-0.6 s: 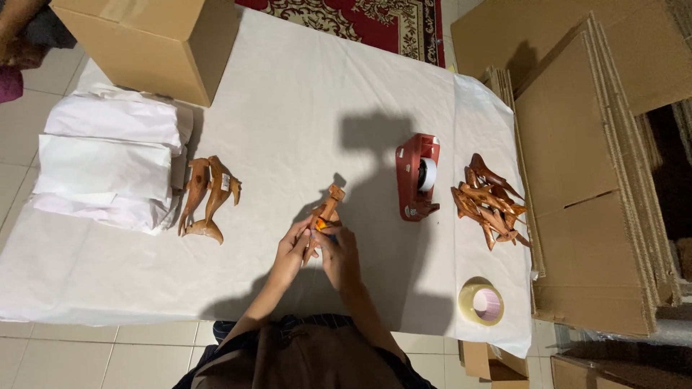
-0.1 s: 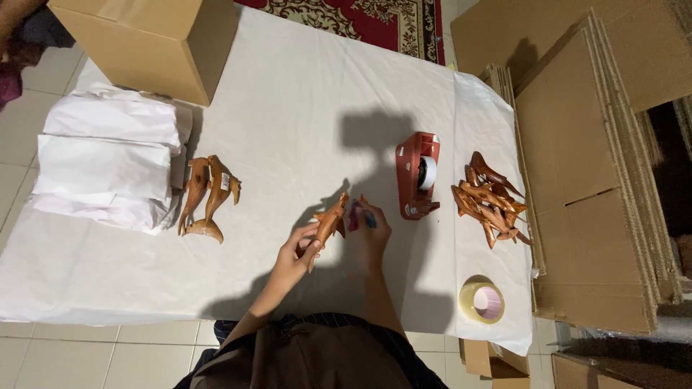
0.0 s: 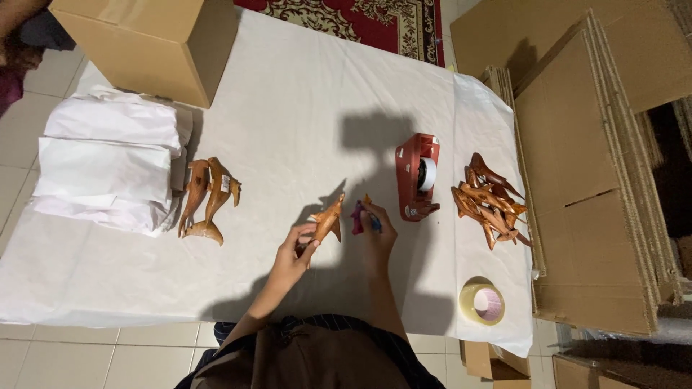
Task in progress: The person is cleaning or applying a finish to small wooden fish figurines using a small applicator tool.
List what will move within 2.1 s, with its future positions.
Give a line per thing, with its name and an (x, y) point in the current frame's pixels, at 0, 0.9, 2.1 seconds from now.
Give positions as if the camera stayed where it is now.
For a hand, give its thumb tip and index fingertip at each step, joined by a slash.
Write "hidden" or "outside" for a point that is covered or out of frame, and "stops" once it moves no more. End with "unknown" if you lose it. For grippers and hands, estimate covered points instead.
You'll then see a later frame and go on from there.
wooden hammerhead shark figurine: (327, 223) (309, 209) (321, 216)
small blue-orange applicator with magenta cloth: (364, 218) (352, 222) (333, 218)
left hand: (316, 240)/(314, 223) (303, 231)/(295, 210) (317, 242)/(313, 222)
right hand: (362, 212)/(362, 204) (360, 215)/(354, 210) (333, 223)/(333, 210)

